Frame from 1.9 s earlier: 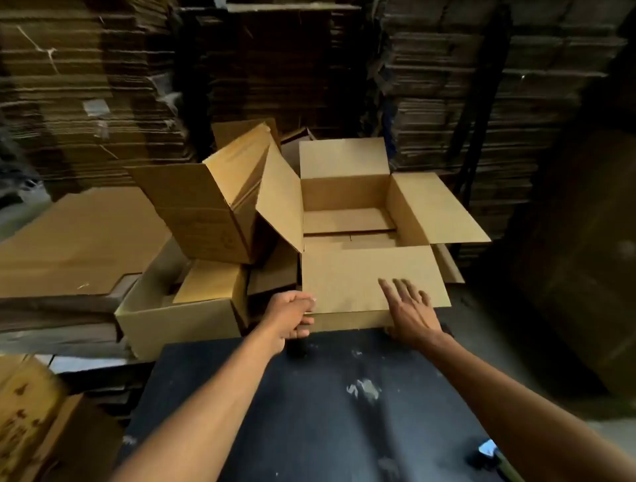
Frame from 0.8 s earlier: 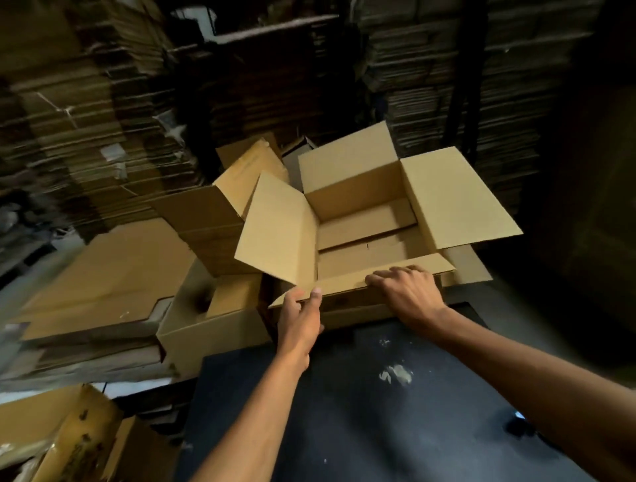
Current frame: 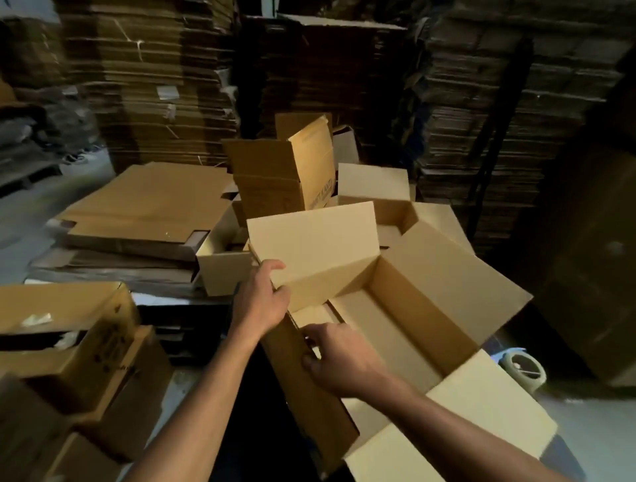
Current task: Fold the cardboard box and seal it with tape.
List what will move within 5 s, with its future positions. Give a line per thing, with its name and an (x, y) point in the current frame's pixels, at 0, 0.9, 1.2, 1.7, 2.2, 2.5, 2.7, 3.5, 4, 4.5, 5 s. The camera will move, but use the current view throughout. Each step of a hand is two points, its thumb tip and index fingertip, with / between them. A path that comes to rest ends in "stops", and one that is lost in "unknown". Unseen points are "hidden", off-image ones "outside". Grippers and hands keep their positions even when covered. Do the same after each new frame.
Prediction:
brown cardboard box with blue barcode: (378, 343) (374, 339) (378, 338) (365, 337) (375, 338) (401, 322) (372, 317) (330, 312) (326, 309) (326, 308) (333, 318)
left hand: (284, 286)/(282, 263) (370, 364)/(334, 336) (368, 374)/(338, 346) (360, 373)/(337, 352) (393, 374)/(363, 365) (404, 289)/(376, 280) (359, 312)/(341, 291) (295, 325)/(269, 309) (294, 320)/(264, 313) (294, 320)/(263, 313) (271, 298)/(264, 307)
right hand: (308, 354)/(298, 350) (409, 358)/(403, 348) (486, 351)/(522, 353) (451, 442)/(424, 371) (509, 446)/(441, 393) (447, 317)/(443, 324) (414, 298)/(417, 300) (309, 264)/(307, 235) (290, 239)/(290, 214) (298, 236)/(299, 213) (331, 331)/(327, 308)

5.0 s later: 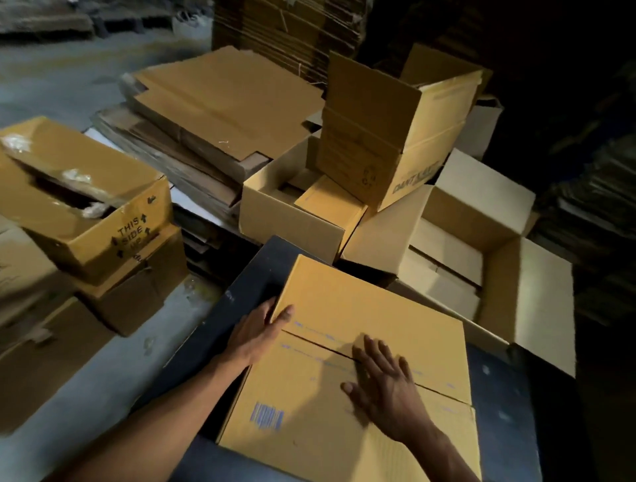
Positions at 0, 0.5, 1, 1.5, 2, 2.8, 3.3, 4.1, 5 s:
brown cardboard box with blue barcode: (358, 368) (366, 386) (380, 391) (413, 418) (445, 434) (446, 429) (456, 423) (437, 409) (437, 409)
blue tape dispenser with tape roll: outside outside outside outside (614, 455) (402, 375) (387, 373) (442, 383) (375, 376)
left hand: (294, 306)/(284, 298) (303, 320)/(288, 314) (462, 429)/(451, 382) (477, 438)/(461, 408) outside/(511, 440) (358, 422)/(346, 351) (371, 335)/(365, 363) (343, 324)/(347, 334) (303, 352)/(308, 364)
right hand: (347, 384)/(356, 343) (422, 402)/(430, 369) (495, 424)/(489, 406) outside (616, 458)/outside (402, 400)/(412, 360) (386, 390)/(395, 345) (443, 409)/(429, 354) (381, 389)/(366, 355)

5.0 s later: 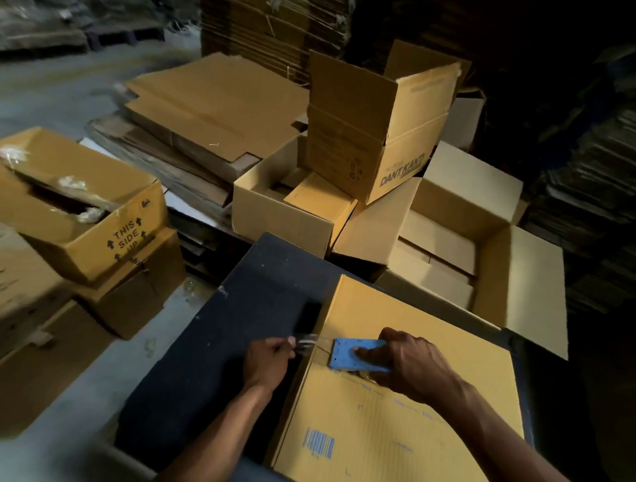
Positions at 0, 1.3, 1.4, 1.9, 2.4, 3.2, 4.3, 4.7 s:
brown cardboard box with blue barcode: (407, 388) (401, 392) (409, 395) (440, 416) (459, 425) (485, 441) (447, 422) (442, 420)
blue tape dispenser with tape roll: (360, 357) (358, 358) (385, 360) (471, 406) (477, 415) (540, 450) (520, 449) (543, 457)
left hand: (292, 339)/(296, 351) (339, 389)/(331, 336) (339, 390)/(330, 339) (341, 389)/(335, 339) (433, 465)/(397, 382) (414, 436)/(400, 373) (408, 441)/(403, 375) (404, 439)/(401, 374)
right hand: (366, 369)/(351, 338) (381, 379)/(355, 348) (404, 377)/(373, 349) (474, 424)/(446, 388) (467, 417)/(438, 387) (508, 441)/(481, 402) (480, 432)/(452, 399) (515, 446)/(476, 409)

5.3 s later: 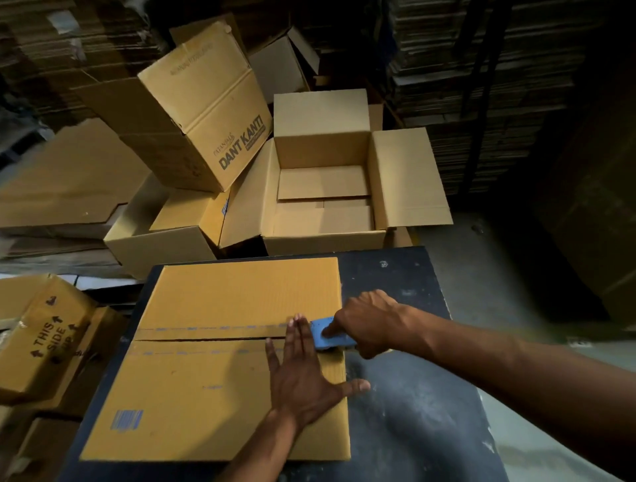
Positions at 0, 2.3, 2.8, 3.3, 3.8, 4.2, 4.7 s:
brown cardboard box with blue barcode: (234, 348) (273, 347) (280, 345) (283, 344) (283, 343) (272, 342) (196, 332)
blue tape dispenser with tape roll: (336, 334) (419, 385) (430, 370) (436, 366) stops
left hand: (364, 380)/(300, 318) (349, 380)/(347, 344) (351, 381)/(349, 347) (360, 388)/(349, 314) (363, 393)/(352, 317) (345, 358)/(324, 300) (83, 321)/(104, 315)
right hand: (357, 345)/(320, 325) (416, 384)/(421, 367) (428, 365)/(415, 349) (364, 322)/(352, 318) (351, 355)/(355, 337) (360, 336)/(352, 329) (138, 331)/(149, 313)

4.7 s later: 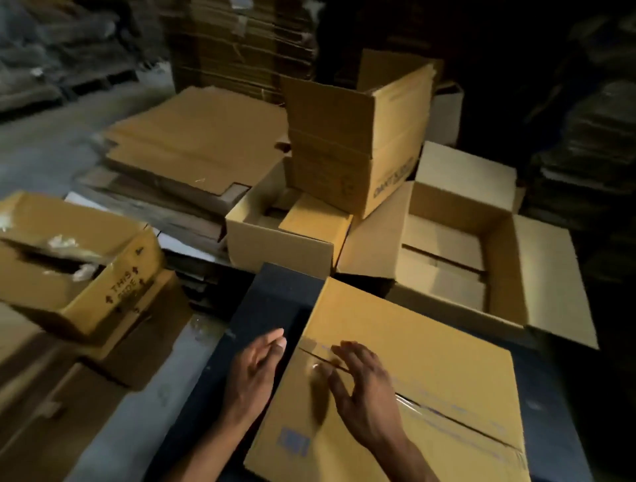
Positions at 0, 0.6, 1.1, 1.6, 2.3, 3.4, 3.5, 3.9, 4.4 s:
brown cardboard box with blue barcode: (402, 398) (352, 367) (384, 393) (394, 403) (400, 393) (395, 390) (406, 400) (399, 398) (399, 398)
left hand: (283, 335)/(285, 327) (279, 342)/(293, 329) (351, 360)/(342, 314) (471, 457)/(474, 437) (377, 432)/(351, 403) outside/(460, 455) outside/(475, 473) outside outside
right hand: (329, 366)/(331, 345) (300, 368)/(318, 332) (376, 374)/(388, 355) (493, 384)/(499, 347) outside/(537, 442) outside outside outside outside

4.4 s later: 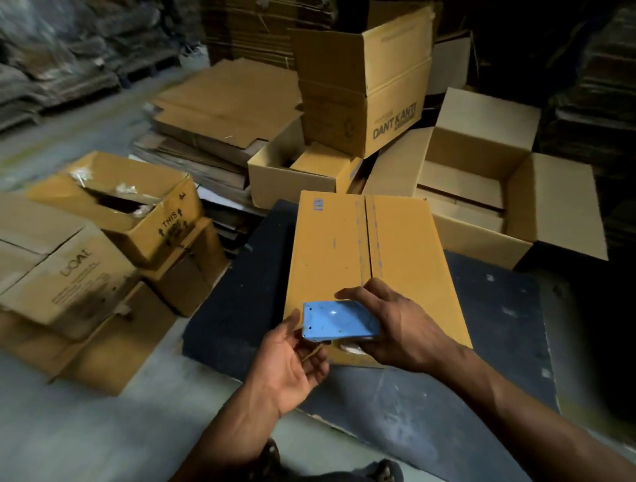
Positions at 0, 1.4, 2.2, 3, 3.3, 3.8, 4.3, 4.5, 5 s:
brown cardboard box with blue barcode: (370, 273) (370, 273) (370, 273) (371, 272) (372, 275) (376, 275) (385, 279) (389, 280) (406, 277)
blue tape dispenser with tape roll: (343, 325) (341, 333) (341, 334) (436, 345) (478, 346) (486, 345) (542, 352) (544, 361) (501, 360)
left hand: (307, 317)/(324, 327) (280, 339)/(279, 351) (310, 335)/(300, 309) (305, 342)/(312, 322) (305, 349)/(311, 322) (459, 391)/(449, 342) (447, 388)/(443, 345) (450, 388)/(443, 346) (470, 374)/(462, 341)
right hand: (347, 346)/(338, 294) (359, 329)/(324, 311) (366, 333)/(326, 321) (466, 345)/(421, 327) (510, 350)/(461, 332) (516, 352)/(477, 333) (577, 362)/(531, 335) (573, 365)/(529, 342) (511, 358)/(499, 349)

